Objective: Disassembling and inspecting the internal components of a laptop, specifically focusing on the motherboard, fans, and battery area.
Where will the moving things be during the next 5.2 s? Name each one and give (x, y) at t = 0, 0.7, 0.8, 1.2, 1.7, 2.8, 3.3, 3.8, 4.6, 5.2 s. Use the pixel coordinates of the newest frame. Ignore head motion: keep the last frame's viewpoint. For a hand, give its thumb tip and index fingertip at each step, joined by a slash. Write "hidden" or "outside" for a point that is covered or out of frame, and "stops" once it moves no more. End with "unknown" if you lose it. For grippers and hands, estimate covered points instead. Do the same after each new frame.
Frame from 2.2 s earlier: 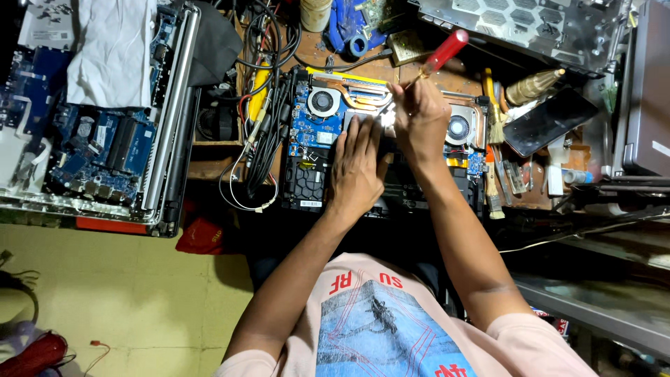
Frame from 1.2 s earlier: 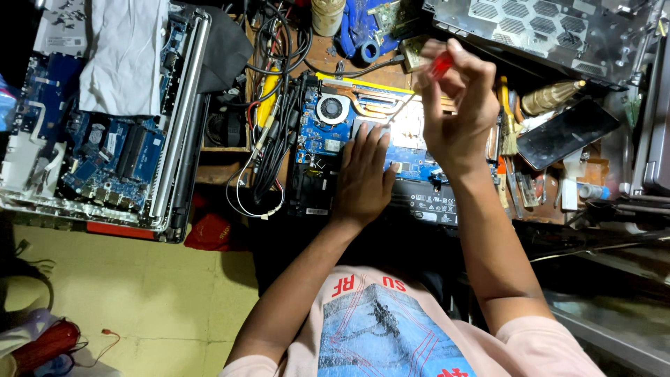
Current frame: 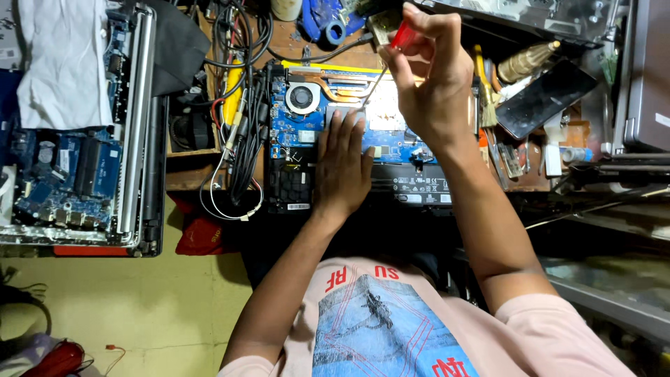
red-handled screwdriver: (392, 59) (406, 66) (425, 80) (439, 123) (434, 139) (450, 168) (436, 163) (413, 156) (370, 75) (350, 54)
left hand: (373, 147)/(366, 120) (315, 135)/(320, 116) (317, 139)/(321, 120) (361, 160)/(366, 156) (336, 164)/(348, 156) (344, 160)/(342, 160) (333, 159)/(332, 159) (315, 161)/(314, 160) (319, 164)/(316, 154) (336, 90)/(333, 88)
right hand: (391, 46)/(410, 24) (387, 61)/(425, 30) (410, 78)/(464, 46) (408, 138)/(415, 121) (397, 149)/(399, 143) (412, 162)/(415, 163) (396, 159)/(398, 158) (370, 156)/(371, 153) (341, 91)/(341, 98) (351, 64)/(359, 83)

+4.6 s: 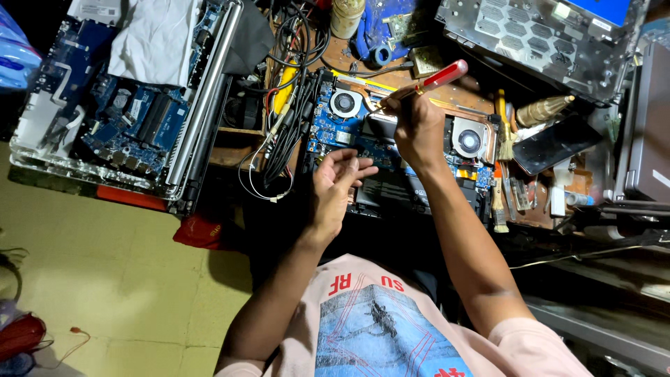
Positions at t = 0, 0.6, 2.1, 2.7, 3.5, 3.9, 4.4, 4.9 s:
red-handled screwdriver: (419, 89) (397, 74) (407, 50) (405, 53) (406, 112) (397, 118) (400, 123) (399, 127)
left hand: (358, 159)/(355, 151) (382, 100)/(382, 97) (383, 85)/(396, 85) (390, 82)/(394, 89) (388, 142)/(394, 136) (379, 144)/(386, 146) (386, 147)/(386, 156) (377, 151)/(390, 155)
right hand: (390, 99)/(389, 105) (397, 82)/(400, 100) (399, 50)/(414, 31) (408, 68)/(409, 38) (399, 109)/(409, 103) (393, 116)/(395, 115) (385, 130)/(378, 122) (410, 106)/(379, 122)

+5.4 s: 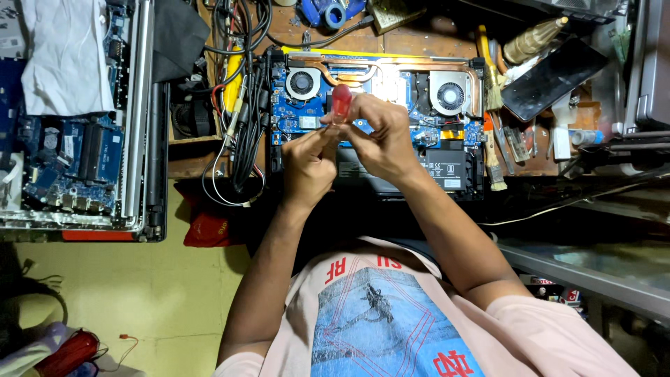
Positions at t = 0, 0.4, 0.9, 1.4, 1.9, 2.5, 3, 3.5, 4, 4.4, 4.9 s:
red-handled screwdriver: (339, 115) (341, 118) (342, 117) (341, 127) (426, 81) (428, 83) (432, 89) (431, 100) (450, 123) (444, 134) (445, 140)
left hand: (335, 128)/(349, 132) (341, 131)/(346, 137) (337, 130)/(342, 138) (336, 139)/(334, 134) (342, 151)/(330, 135) (338, 145)/(336, 143) (338, 142)/(338, 141) (345, 144)/(346, 140) (331, 139)/(331, 139) (335, 143)/(333, 142) (338, 144)/(339, 146)
right hand: (332, 125)/(342, 132) (326, 136)/(324, 123) (330, 134)/(324, 124) (335, 136)/(330, 125) (403, 95)/(403, 86) (404, 98)/(405, 90) (405, 101)/(414, 91) (400, 116)/(411, 109) (417, 127)/(430, 129) (408, 137)/(421, 141) (407, 141)/(416, 147)

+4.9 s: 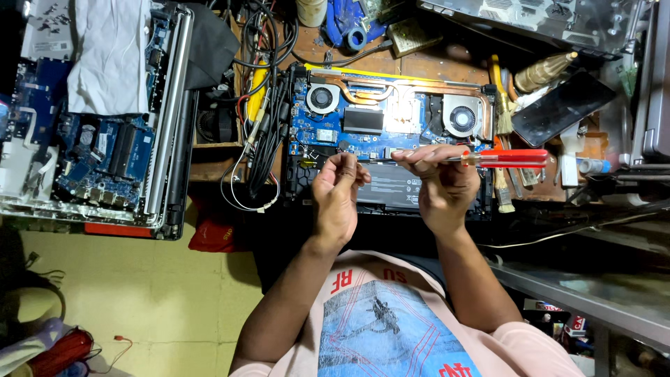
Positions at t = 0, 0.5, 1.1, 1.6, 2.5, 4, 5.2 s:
red-handled screwdriver: (459, 159) (462, 156) (456, 143) (431, 65) (408, 44) (424, 50) (437, 170)
left hand: (354, 157)/(354, 159) (354, 157)/(354, 159) (354, 154)/(353, 152) (336, 160)/(342, 160) (333, 162)/(341, 164) (343, 162)/(349, 164) (336, 164)/(339, 161)
right hand: (422, 158)/(430, 164) (423, 155)/(435, 159) (424, 142)/(435, 143) (409, 70)/(415, 71) (383, 60)/(383, 55) (402, 62)/(407, 62) (404, 166)/(401, 166)

